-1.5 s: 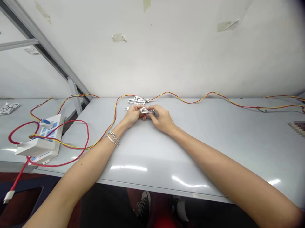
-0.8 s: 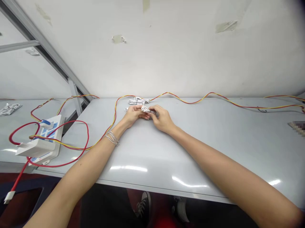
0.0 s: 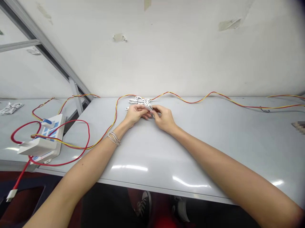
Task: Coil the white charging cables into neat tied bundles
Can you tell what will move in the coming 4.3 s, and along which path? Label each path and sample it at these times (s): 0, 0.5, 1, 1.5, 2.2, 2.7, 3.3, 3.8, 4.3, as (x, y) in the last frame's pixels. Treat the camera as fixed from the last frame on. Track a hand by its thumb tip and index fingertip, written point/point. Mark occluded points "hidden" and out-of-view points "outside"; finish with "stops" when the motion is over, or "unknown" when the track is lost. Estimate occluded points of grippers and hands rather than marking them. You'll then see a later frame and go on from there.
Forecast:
right hand: (153, 112)/(148, 109) (151, 111)/(148, 108) (150, 112)/(148, 105) (149, 108)/(152, 114) (151, 110)/(152, 103) (151, 108)/(155, 104) (151, 108)/(156, 107) (150, 108)/(152, 111) (150, 108)/(151, 111)

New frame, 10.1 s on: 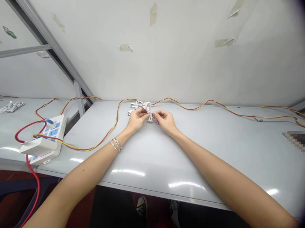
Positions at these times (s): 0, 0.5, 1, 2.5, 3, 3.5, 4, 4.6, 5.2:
white coiled charging cable: (149, 112) (149, 110) (149, 110) (161, 110) (164, 112) stops
white coiled charging cable: (131, 112) (131, 112) (131, 112) (143, 109) (149, 110) (148, 111) (155, 113) (154, 116) (152, 115)
left hand: (152, 115)/(151, 111) (151, 113)/(149, 107) (151, 114)/(151, 107) (144, 110)/(141, 110) (151, 112)/(149, 110) (152, 114)/(150, 111) (150, 113)/(149, 113) (152, 117)/(151, 118) (149, 114)/(149, 114)
right hand: (153, 112)/(154, 116) (149, 116)/(149, 115) (151, 114)/(154, 114) (161, 112)/(160, 108) (150, 115)/(151, 113) (149, 116)/(151, 114) (152, 113)/(154, 112) (152, 113)/(154, 111) (151, 118)/(149, 110)

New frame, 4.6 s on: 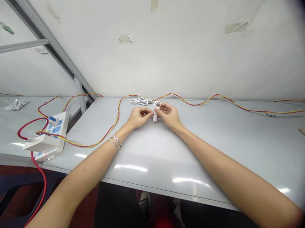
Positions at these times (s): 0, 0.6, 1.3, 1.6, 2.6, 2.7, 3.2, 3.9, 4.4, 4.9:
white coiled charging cable: (156, 112) (154, 111) (155, 110) (155, 111) (154, 114) (154, 115) (154, 108) (151, 112) (161, 104) (159, 106)
black twist tie: (155, 113) (155, 111) (154, 109) (155, 109) (153, 112) (153, 111) hidden hidden (150, 113) (147, 110)
left hand: (154, 113)/(153, 115) (151, 110)/(150, 110) (150, 112)/(153, 110) (150, 113)/(153, 111) (152, 114)/(152, 113) (151, 113)/(151, 112) (150, 110)/(150, 110) (144, 104)/(142, 106) (145, 114)/(145, 115) (145, 108)/(146, 107)
right hand: (154, 109)/(156, 107) (153, 114)/(150, 106) (153, 106)/(158, 117) (155, 104)/(157, 117) (154, 108)/(155, 101) (154, 109)/(152, 105) (151, 111)/(152, 113) (149, 114)/(151, 121) (157, 104)/(159, 109) (154, 110)/(156, 111)

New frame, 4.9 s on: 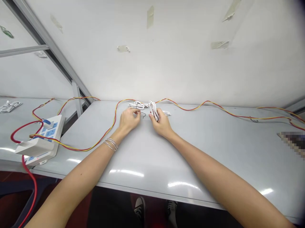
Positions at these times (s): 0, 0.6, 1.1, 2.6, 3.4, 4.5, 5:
white coiled charging cable: (154, 111) (149, 115) stops
left hand: (141, 113)/(142, 112) (150, 114)/(148, 116) (149, 113)/(147, 114) (147, 112)/(149, 106) (148, 114)/(149, 109) stops
right hand: (150, 115)/(152, 115) (145, 120)/(145, 120) (147, 115)/(147, 117) (148, 115)/(147, 119) (147, 120)/(149, 122) (148, 117)/(150, 120) (147, 118)/(148, 119)

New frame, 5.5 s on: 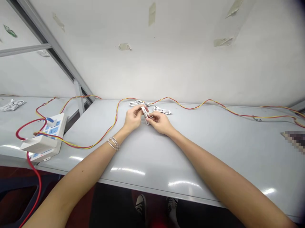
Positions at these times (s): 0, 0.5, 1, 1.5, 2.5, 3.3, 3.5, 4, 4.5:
left hand: (146, 109)/(147, 109) (147, 110)/(149, 108) (149, 111)/(151, 109) stops
right hand: (146, 119)/(146, 120) (146, 119)/(147, 121) (147, 118)/(149, 122) (147, 118)/(148, 121) (147, 118)/(148, 119) (149, 116)/(149, 117) (148, 117)/(148, 118) (148, 117)/(150, 113) (148, 118)/(152, 114)

